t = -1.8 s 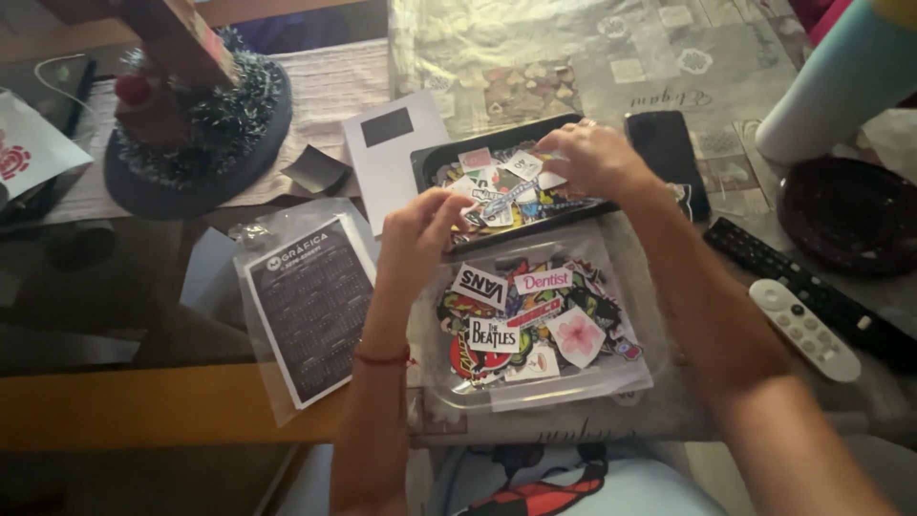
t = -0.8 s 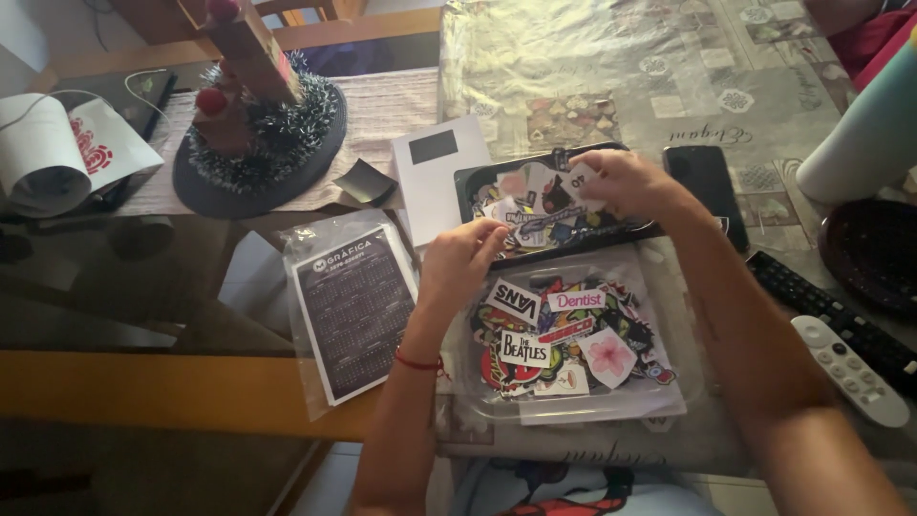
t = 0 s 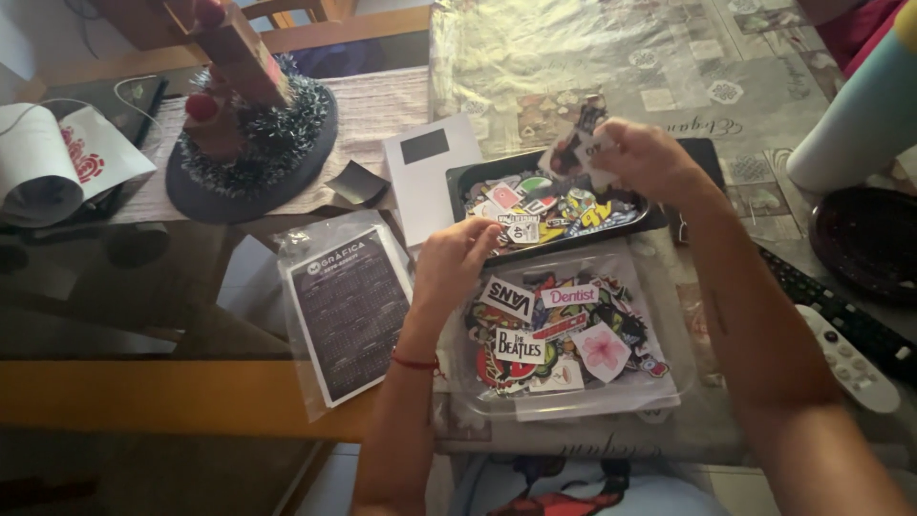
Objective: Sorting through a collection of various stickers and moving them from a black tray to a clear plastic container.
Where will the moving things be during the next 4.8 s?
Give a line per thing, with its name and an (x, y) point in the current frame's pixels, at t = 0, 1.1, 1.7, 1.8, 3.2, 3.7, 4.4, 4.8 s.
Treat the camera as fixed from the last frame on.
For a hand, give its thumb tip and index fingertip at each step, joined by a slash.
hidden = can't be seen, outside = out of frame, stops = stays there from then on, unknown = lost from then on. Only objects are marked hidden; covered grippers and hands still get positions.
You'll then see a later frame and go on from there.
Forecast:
long blue lettered sticker: (519, 219) (507, 221) (516, 340) stops
black cat sticker: (565, 158) (542, 168) (564, 151) (562, 153) (516, 222) (513, 226) (508, 221) (500, 216)
white number 40 sticker: (595, 149) (572, 165) (599, 148) (597, 148) (543, 209) (543, 212) (544, 209) (555, 201)
white Vans sticker: hidden (586, 195) (608, 180) (606, 180) (561, 237) (559, 242) (560, 238) (570, 228)
fish skeleton sticker: (589, 120) (575, 131) (601, 113) (597, 114) hidden hidden (526, 193) (535, 206)
left hand: (500, 230)/(504, 231) (482, 223)/(491, 237) (512, 325)/(516, 322) (514, 326)/(512, 320) (507, 234)/(496, 223) (496, 227)/(495, 225) (496, 226)/(494, 223) (489, 221)/(491, 215)
right hand: (594, 165)/(603, 157) (574, 178)/(577, 176) (594, 162)/(599, 159) (593, 161)/(598, 159) (540, 218)/(541, 212) (536, 238)/(529, 226) (543, 231)/(538, 223) (552, 218)/(555, 210)

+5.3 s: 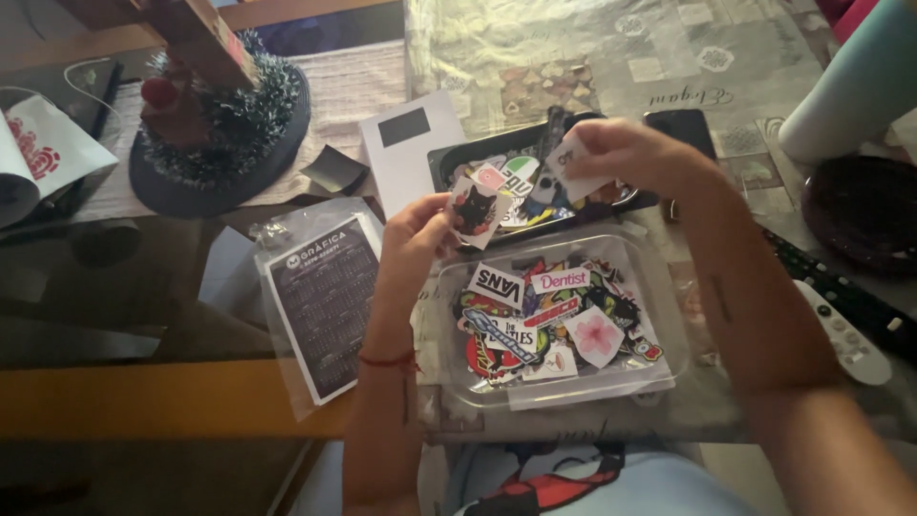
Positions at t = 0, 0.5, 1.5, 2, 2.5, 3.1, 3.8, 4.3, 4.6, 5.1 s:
black cat sticker: (476, 209) (489, 318) stops
white number 40 sticker: (567, 158) (575, 152) (522, 188) (499, 206) (491, 206) (490, 208) (495, 219) (501, 221) (491, 220) (463, 203)
white Vans sticker: (585, 185) (592, 179) (537, 217) (522, 235) (517, 229) (517, 225) (524, 233) (529, 238) (540, 224) (547, 288)
fish skeleton sticker: (549, 161) (554, 149) (501, 189) (478, 194) (471, 192) (467, 194) (477, 198) (484, 197) (471, 193) (442, 194)
left hand: (451, 215)/(461, 201) (493, 271)/(499, 273) (503, 225)/(503, 187) (506, 233)/(508, 215) (504, 227)/(503, 214) (501, 230)/(498, 221) (502, 237)/(506, 225) (502, 247)/(509, 229) (494, 240)/(501, 222) (471, 222)/(474, 209)
right hand: (570, 170)/(569, 165) (575, 166)/(576, 160) (519, 200)/(527, 192) (503, 224)/(497, 200) (511, 217)/(500, 195) (528, 217)/(504, 194) (542, 230)/(525, 219) (549, 235)/(541, 232) (564, 222)/(560, 216) (560, 264)/(546, 271)

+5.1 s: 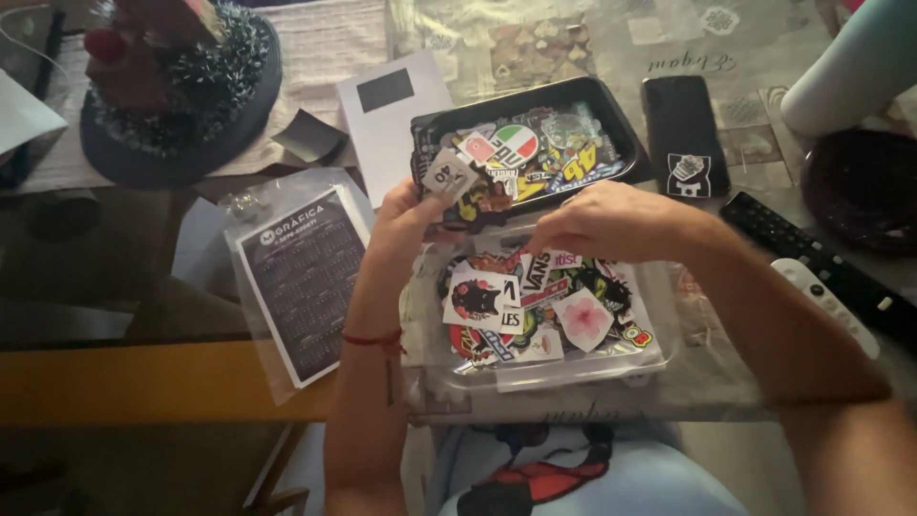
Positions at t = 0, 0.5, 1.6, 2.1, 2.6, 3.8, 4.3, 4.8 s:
white number 40 sticker: (447, 176) (475, 190) (524, 301) (508, 320) stops
black and yellow sticker: (494, 198) (508, 228) (503, 218) (513, 247) (516, 266) stops
fish skeleton sticker: (424, 166) (452, 162) (461, 169) (469, 174) (450, 165) (512, 203) (515, 214) (519, 209)
orange cartoon sticker: hidden hidden hidden (497, 205) (486, 189) (529, 238) hidden hidden
blue hand sticker: hidden hidden hidden (485, 228) (475, 209) (516, 256) stops
left hand: (456, 197)/(459, 183) (480, 211)/(485, 198) (483, 209)/(485, 201) (489, 216)/(493, 209) (472, 199)/(478, 200) (511, 243)/(518, 233) (516, 249)/(524, 239) (514, 255)/(525, 233)
right hand: (550, 242)/(535, 250) (553, 204)/(551, 198) (536, 290)/(539, 282) (546, 215)/(557, 208) (549, 245)/(540, 229) (538, 193)/(542, 149) (538, 199)/(546, 187) (550, 188)/(549, 171)

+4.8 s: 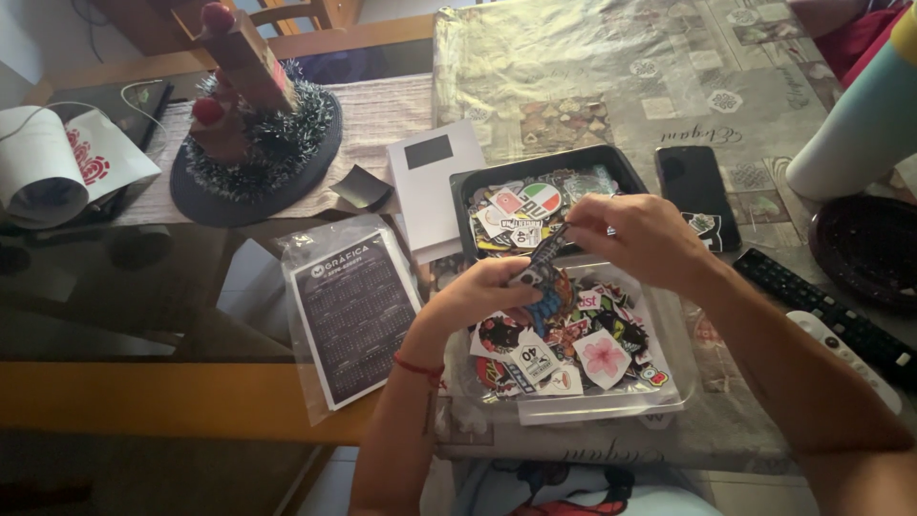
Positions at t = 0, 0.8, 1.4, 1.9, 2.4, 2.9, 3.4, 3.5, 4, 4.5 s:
fish skeleton sticker: (545, 255) (545, 249) (559, 344) stops
round yellow and black sticker: hidden hidden hidden (545, 249) (587, 305) (595, 323) stops
orange cartoon sticker: hidden hidden (522, 246) (525, 252) (514, 234) (544, 261) (565, 305) (571, 313) stops
blue hand sticker: (543, 302) (510, 252) (507, 258) (509, 266) (498, 246) (528, 271) (514, 266) (514, 266) (535, 286) (539, 282)
left hand: (539, 297)/(550, 279) (514, 270)/(524, 243) (508, 260)/(518, 234) (505, 265)/(517, 234) (493, 249)/(501, 229) (527, 275)/(534, 250) (509, 263)/(516, 250) (509, 262)/(519, 251) (526, 285)/(535, 282) (522, 281)/(531, 280)
right hand: (572, 239)/(571, 225) (592, 223)/(586, 222) (571, 280)/(566, 275) (565, 249)/(560, 240) (593, 280)/(593, 274) (558, 260)/(556, 247) (582, 289)/(588, 278) (576, 293)/(577, 277) (545, 283)/(553, 276) (552, 279)/(558, 269)

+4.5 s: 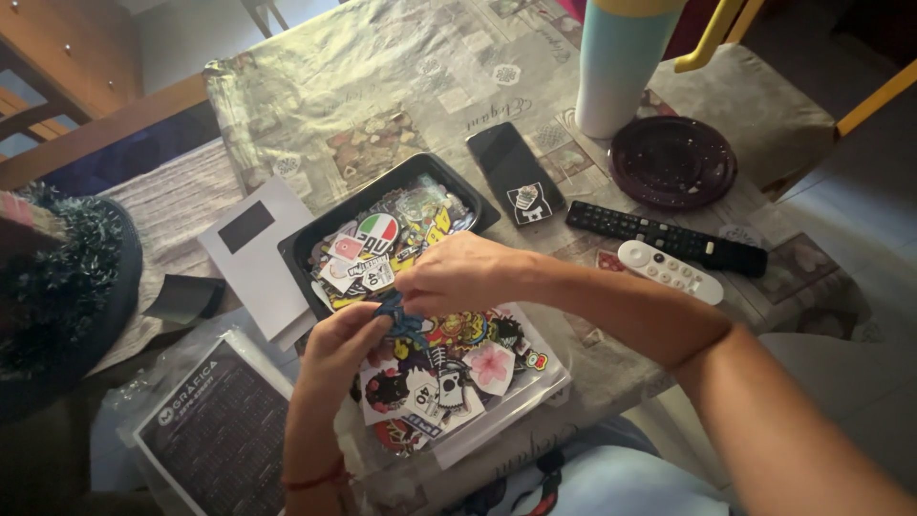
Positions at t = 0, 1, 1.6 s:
left hand: (383, 324)/(394, 318) (385, 328)/(389, 329) (320, 307)/(342, 312)
right hand: (407, 312)/(412, 298) (409, 292)/(419, 285) (397, 309)/(403, 300)

